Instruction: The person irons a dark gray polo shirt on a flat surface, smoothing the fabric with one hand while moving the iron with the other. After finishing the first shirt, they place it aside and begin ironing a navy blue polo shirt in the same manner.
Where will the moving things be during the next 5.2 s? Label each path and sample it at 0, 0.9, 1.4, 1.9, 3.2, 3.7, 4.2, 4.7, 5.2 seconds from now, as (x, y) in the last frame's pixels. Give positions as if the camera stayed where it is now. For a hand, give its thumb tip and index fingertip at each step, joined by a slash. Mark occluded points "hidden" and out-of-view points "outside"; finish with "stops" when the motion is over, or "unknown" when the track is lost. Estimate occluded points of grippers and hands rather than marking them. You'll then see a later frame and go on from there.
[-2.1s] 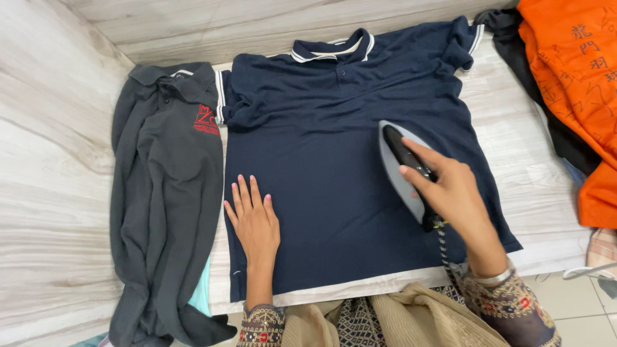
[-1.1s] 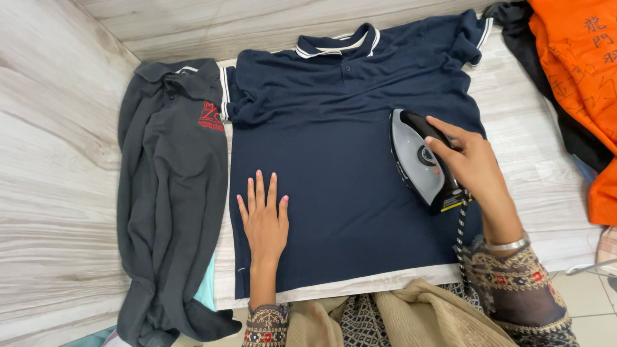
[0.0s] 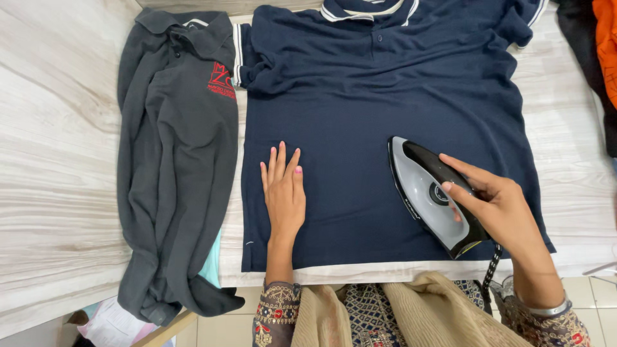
gray and black iron: (436, 196) (406, 251) (406, 258) (517, 238) (541, 219) (465, 174) (442, 154) (519, 171) (540, 151)
left hand: (297, 167)/(297, 151) (293, 169)/(297, 152) (325, 158)/(318, 137) (363, 157)/(351, 135) (365, 170)/(352, 144) (367, 146)/(355, 122) (389, 153)/(373, 126) (388, 162)/(374, 133) (386, 166)/(374, 138)
right hand: (441, 188)/(438, 156) (421, 269)/(385, 250) (418, 285)/(389, 250) (529, 248)/(525, 209) (551, 236)/(565, 194) (458, 199)/(475, 146) (439, 156)/(442, 109) (527, 177)/(534, 128) (545, 147)/(568, 102)

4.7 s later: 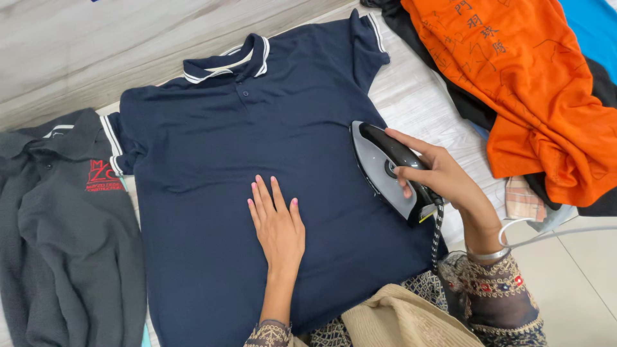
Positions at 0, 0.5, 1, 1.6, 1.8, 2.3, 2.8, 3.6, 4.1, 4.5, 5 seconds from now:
gray and black iron: (392, 171) (400, 148) (401, 190) (308, 184) (362, 146) (399, 173) (282, 231) (226, 229) (182, 231) (237, 159) (308, 173)
navy polo shirt with white trim: (275, 188) (275, 188) (282, 205) (273, 201) (277, 197) (300, 212) (303, 213) (291, 215) (289, 222) (299, 218) (330, 216)
left hand: (292, 200)/(270, 179) (292, 205)/(272, 183) (292, 230)/(269, 208) (259, 200)/(240, 179) (263, 199)/(243, 178) (290, 227)/(262, 205) (197, 259)/(166, 245) (162, 295)/(136, 273) (152, 318)/(127, 298) (222, 278)/(179, 264) (283, 273)/(259, 247)
right hand: (399, 174)/(388, 132) (401, 145)/(402, 104) (394, 200)/(394, 150) (303, 186)/(284, 147) (356, 146)/(351, 109) (401, 174)/(399, 132) (290, 242)/(261, 205) (230, 233)/(192, 207) (176, 229)/(134, 213) (225, 152)/(202, 126) (304, 169)/(291, 134)

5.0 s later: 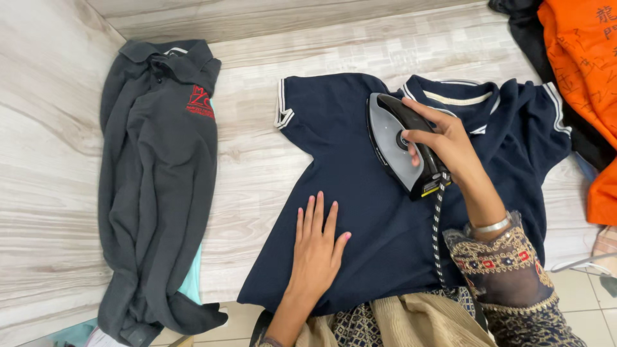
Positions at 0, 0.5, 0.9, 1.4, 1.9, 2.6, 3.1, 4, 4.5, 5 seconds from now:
gray and black iron: (406, 145) (417, 141) (354, 136) (302, 124) (299, 122) (300, 105) (313, 115) (327, 115) (333, 84) (323, 87)
navy polo shirt with white trim: (405, 198) (409, 197) (421, 195) (418, 194) (418, 194) (411, 196) stops
left hand: (348, 231)/(333, 200) (292, 127)/(285, 132) (284, 136)/(275, 121) (247, 133)/(233, 114) (253, 137)/(235, 117) (288, 143)/(269, 116) (292, 145)/(280, 115) (299, 143)/(292, 137) (296, 141)/(294, 141) (295, 143)/(292, 147)
right hand: (404, 138)/(401, 101) (416, 134)/(415, 97) (360, 145)/(346, 102) (294, 117)/(270, 87) (298, 113)/(269, 88) (295, 92)/(275, 63) (309, 102)/(289, 73) (325, 104)/(303, 76) (321, 72)/(310, 39) (315, 70)/(305, 38)

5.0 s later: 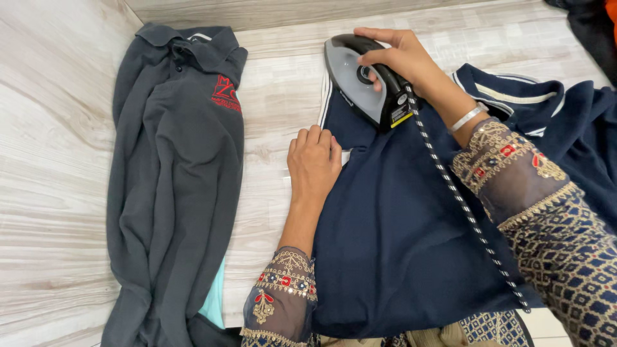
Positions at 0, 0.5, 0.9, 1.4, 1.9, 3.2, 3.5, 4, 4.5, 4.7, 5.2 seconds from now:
gray and black iron: (366, 81) (388, 144) (378, 97) (376, 114) (371, 103) (398, 99) (425, 93) (366, 150) (392, 87) (402, 92) (395, 121)
left hand: (334, 138)/(331, 143) (332, 134)/(330, 140) (333, 140)/(330, 142) (326, 143)/(329, 120) (320, 145)/(322, 116) (306, 137)/(301, 115) (307, 136)/(300, 115) (318, 130)/(304, 99) (333, 140)/(315, 115) (332, 140)/(317, 117) (318, 136)/(308, 121)
right hand: (360, 63)/(350, 31) (389, 138)/(364, 105) (377, 83)/(362, 52) (371, 102)/(358, 68) (359, 85)/(347, 56) (390, 82)/(381, 49) (420, 75)/(413, 42) (357, 135)/(338, 103) (382, 69)/(375, 35) (398, 73)/(388, 40) (390, 105)/(380, 75)

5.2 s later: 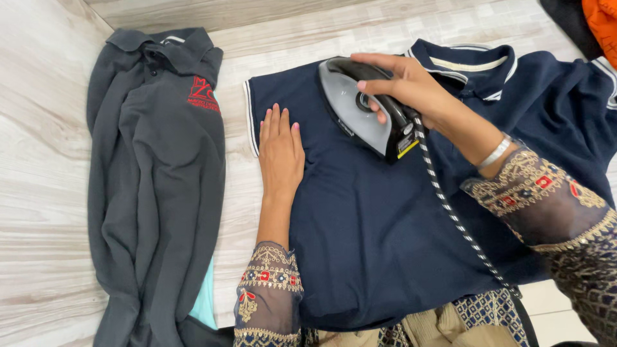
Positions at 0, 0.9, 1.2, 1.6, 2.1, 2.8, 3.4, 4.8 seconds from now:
gray and black iron: (368, 106) (366, 115) (366, 164) (394, 146) (346, 132) (404, 127) (377, 133) (326, 99)
navy polo shirt with white trim: (424, 181) (424, 180) (414, 185) (410, 191) (414, 193) (406, 191) (410, 188) (401, 181)
left hand: (294, 125)/(284, 110) (292, 133)/(278, 111) (280, 153)/(269, 128) (285, 139)/(263, 120) (289, 105)/(273, 88) (332, 110)/(309, 90) (320, 106)/(297, 86) (288, 98)/(270, 71)
right hand: (362, 90)/(351, 59) (356, 103)/(342, 72) (361, 155)/(337, 124) (391, 140)/(374, 99) (336, 119)/(318, 88) (396, 116)/(384, 80) (376, 124)/(366, 86) (317, 82)/(302, 52)

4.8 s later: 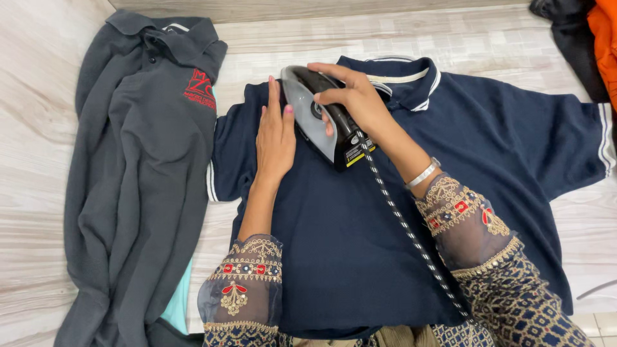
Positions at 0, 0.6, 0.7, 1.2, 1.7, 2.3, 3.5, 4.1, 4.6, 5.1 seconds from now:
gray and black iron: (324, 115) (376, 159) (371, 180) (325, 162) (347, 221) (435, 112) (422, 173) (480, 176) (491, 171) (415, 122)
navy polo shirt with white trim: (390, 200) (392, 205) (395, 204) (391, 199) (396, 202) (388, 209) (369, 208) (365, 211) (363, 210) (360, 208)
left hand: (287, 109)/(272, 81) (302, 123)/(295, 99) (298, 121)/(294, 99) (272, 102)/(289, 92) (293, 114)/(300, 105) (306, 122)/(295, 99) (296, 128)/(297, 104) (328, 132)/(321, 103) (384, 129)/(397, 108) (373, 123)/(375, 95)
right hand: (317, 98)/(305, 67) (375, 150)/(369, 111) (376, 168)/(362, 129) (322, 149)/(303, 114) (353, 225)/(321, 189) (454, 90)/(442, 54) (441, 167)/(411, 133) (502, 170)/(479, 131) (508, 163)/(501, 122) (415, 105)/(417, 71)

